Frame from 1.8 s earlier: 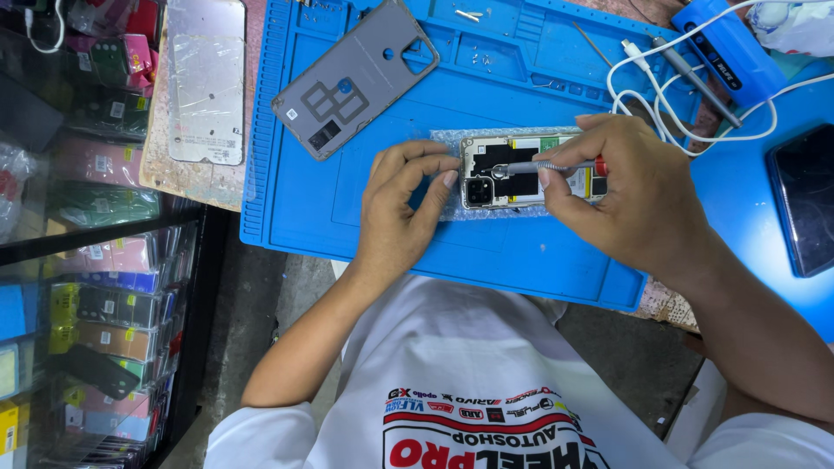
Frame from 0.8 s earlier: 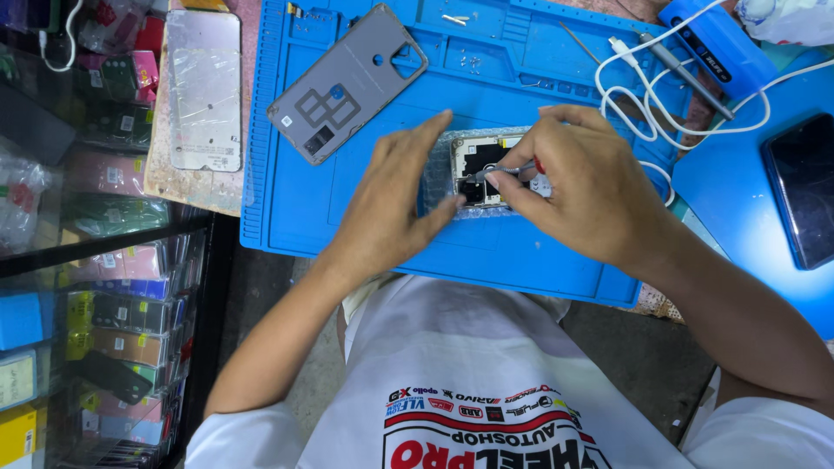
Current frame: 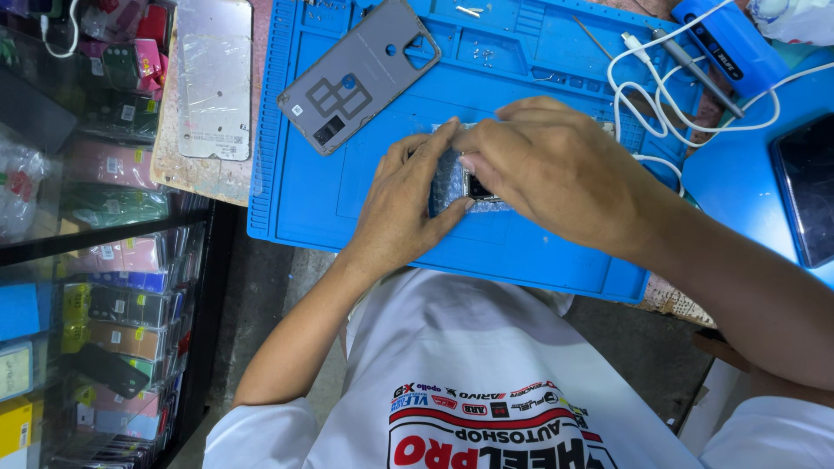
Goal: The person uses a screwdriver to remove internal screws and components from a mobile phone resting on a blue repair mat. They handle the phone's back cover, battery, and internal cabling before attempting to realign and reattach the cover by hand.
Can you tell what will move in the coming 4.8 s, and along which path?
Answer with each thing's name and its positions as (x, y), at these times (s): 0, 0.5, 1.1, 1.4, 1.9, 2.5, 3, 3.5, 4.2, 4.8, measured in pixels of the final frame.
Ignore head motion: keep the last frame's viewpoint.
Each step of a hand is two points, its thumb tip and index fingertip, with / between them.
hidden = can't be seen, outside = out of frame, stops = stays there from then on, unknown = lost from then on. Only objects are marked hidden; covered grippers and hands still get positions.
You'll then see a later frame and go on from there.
smartphone with back removed: (485, 176) (483, 171) (489, 169) (521, 161) (544, 165) (519, 156) (514, 149) (527, 141) (505, 145) (527, 157)
red-capped precision screwdriver: (469, 162) (476, 168) (497, 165) (507, 164) (595, 118) (505, 185) (484, 192) (482, 190) (479, 188) (528, 190)
left hand: (469, 209)/(454, 120) (467, 209)/(445, 116) (466, 205)/(456, 143) (467, 202)/(461, 144) (483, 69)/(484, 56) (460, 213)/(451, 117) (461, 205)/(452, 119) (461, 208)/(450, 123) (459, 212)/(459, 134) (460, 199)/(454, 186)
right hand: (470, 178)/(479, 155) (488, 171)/(471, 129) (494, 181)/(490, 156) (515, 173)/(535, 165) (582, 124)/(615, 112) (502, 194)/(523, 189) (483, 208)/(502, 197) (473, 213)/(466, 171) (492, 199)/(478, 157) (530, 201)/(536, 180)

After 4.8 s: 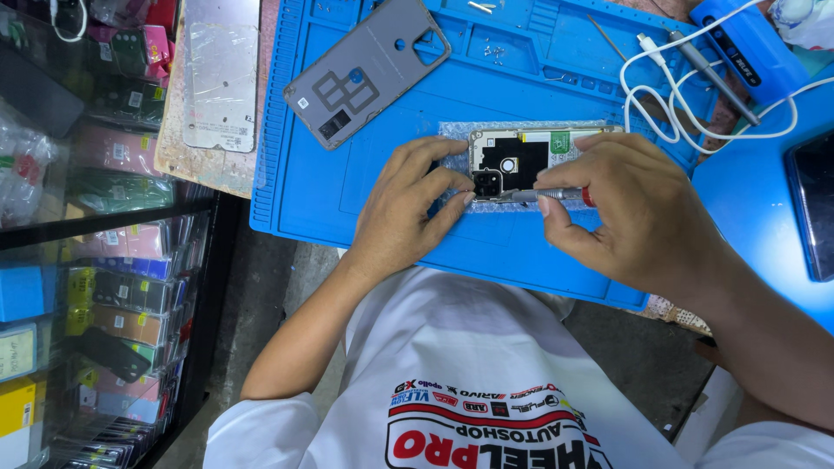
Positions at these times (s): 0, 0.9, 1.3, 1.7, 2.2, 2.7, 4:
smartphone with back removed: (541, 162) (547, 156) (550, 162) (548, 162) (549, 157) (563, 167) (553, 173)
red-capped precision screwdriver: (541, 195) hidden hidden hidden (530, 198) (568, 173) (642, 170)
left hand: (470, 201)/(463, 188) (466, 199)/(464, 187) (498, 65)/(520, 34) (481, 193)/(495, 164) (481, 204)/(501, 157) (503, 180)/(504, 162) (472, 223)/(496, 146)
right hand: (541, 207)/(550, 187) (512, 233)/(505, 204) (526, 212)/(520, 182) (524, 213)/(506, 174) (531, 212)/(530, 178) (584, 186)/(615, 179) (650, 186)/(676, 190)

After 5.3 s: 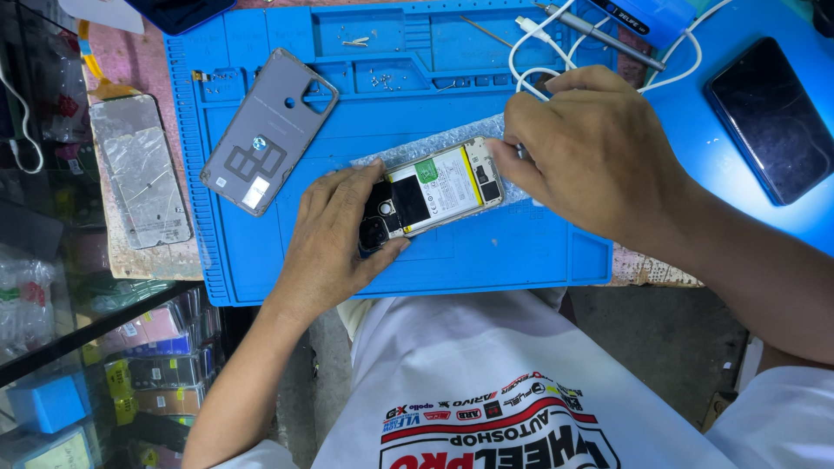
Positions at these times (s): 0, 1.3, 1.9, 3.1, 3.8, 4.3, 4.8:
smartphone with back removed: (430, 193) (426, 216) (446, 213) (438, 167) (501, 174) (546, 162) (546, 185)
red-capped precision screwdriver: (519, 151) (511, 160) (618, 72) (575, 78) stops
left hand: (404, 246)/(374, 163) (473, 164)/(474, 157) (489, 151)/(484, 142) (405, 173)/(398, 137) (486, 196)/(491, 157) unknown
right hand: (499, 150)/(527, 145) (526, 173)/(524, 137) (624, 78)/(649, 78) (477, 171)/(469, 138) (534, 177)/(496, 151) (550, 156)/(533, 137) (551, 184)/(538, 165)

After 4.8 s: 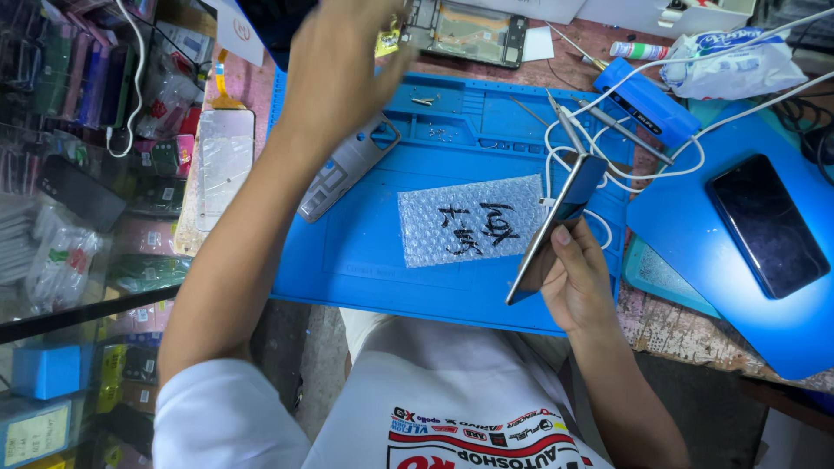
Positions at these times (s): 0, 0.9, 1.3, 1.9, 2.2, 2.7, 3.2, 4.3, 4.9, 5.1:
smartphone with back removed: (556, 229) (548, 232) (547, 240) (539, 230) (533, 214) (531, 231) (528, 235) stops
SIM ejector pin: hidden hidden hidden hidden (480, 155) (533, 199) (532, 201) (521, 207) (485, 156) (474, 140)
right hand: (560, 233)/(552, 216) (551, 241)/(543, 220) (556, 244)/(544, 236) (536, 236)/(536, 214) (554, 218)/(534, 197) (549, 227)/(534, 220) (542, 229)/(524, 220) (533, 235)/(519, 224) (527, 240)/(526, 222) (519, 241)/(520, 222)

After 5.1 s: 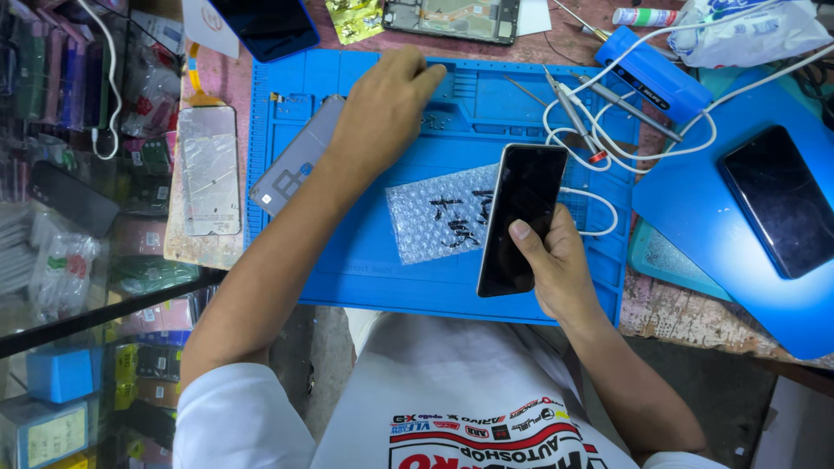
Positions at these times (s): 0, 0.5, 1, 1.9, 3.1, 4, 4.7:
smartphone with back removed: (521, 220) (498, 171) (506, 162) (453, 185) (448, 158) (476, 153) (475, 163)
SIM ejector pin: (463, 121) (435, 82) stops
white SIM card tray: hidden hidden (453, 120) (431, 117) stops
left hand: (419, 85)/(437, 57) (454, 125)/(458, 136) (441, 118)/(446, 129) (416, 151)/(450, 159) (480, 162)/(411, 64) (504, 168)/(454, 48) (515, 181)/(470, 81)
right hand: (518, 225)/(519, 203) (498, 180)/(502, 154) (502, 166)/(503, 149) (445, 228)/(471, 171) (483, 229)/(480, 217) (517, 152)/(512, 145) (533, 154)/(518, 165)

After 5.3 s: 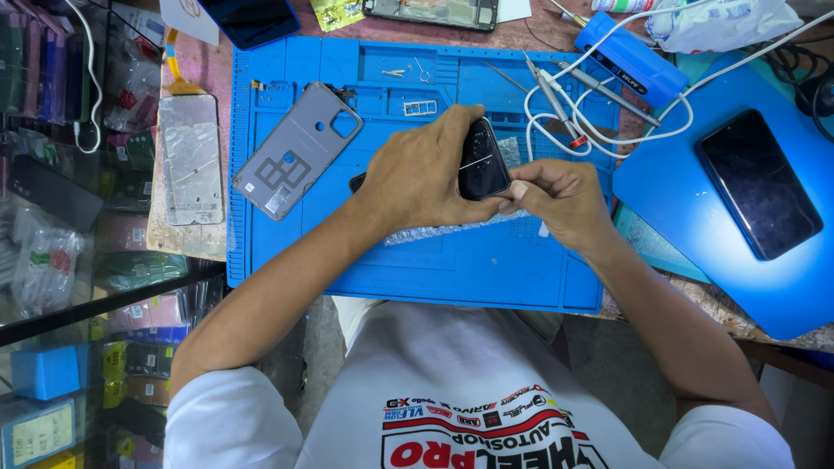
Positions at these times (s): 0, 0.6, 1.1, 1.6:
smartphone with back removed: (469, 169) (472, 170) (474, 174) (443, 162)
left hand: (504, 209)/(471, 107) (508, 206)/(475, 115) (494, 208)/(477, 124) (469, 184)/(464, 125)
right hand: (517, 186)/(505, 179) (511, 191)/(505, 190) (503, 201)/(502, 199) (518, 191)/(504, 173)

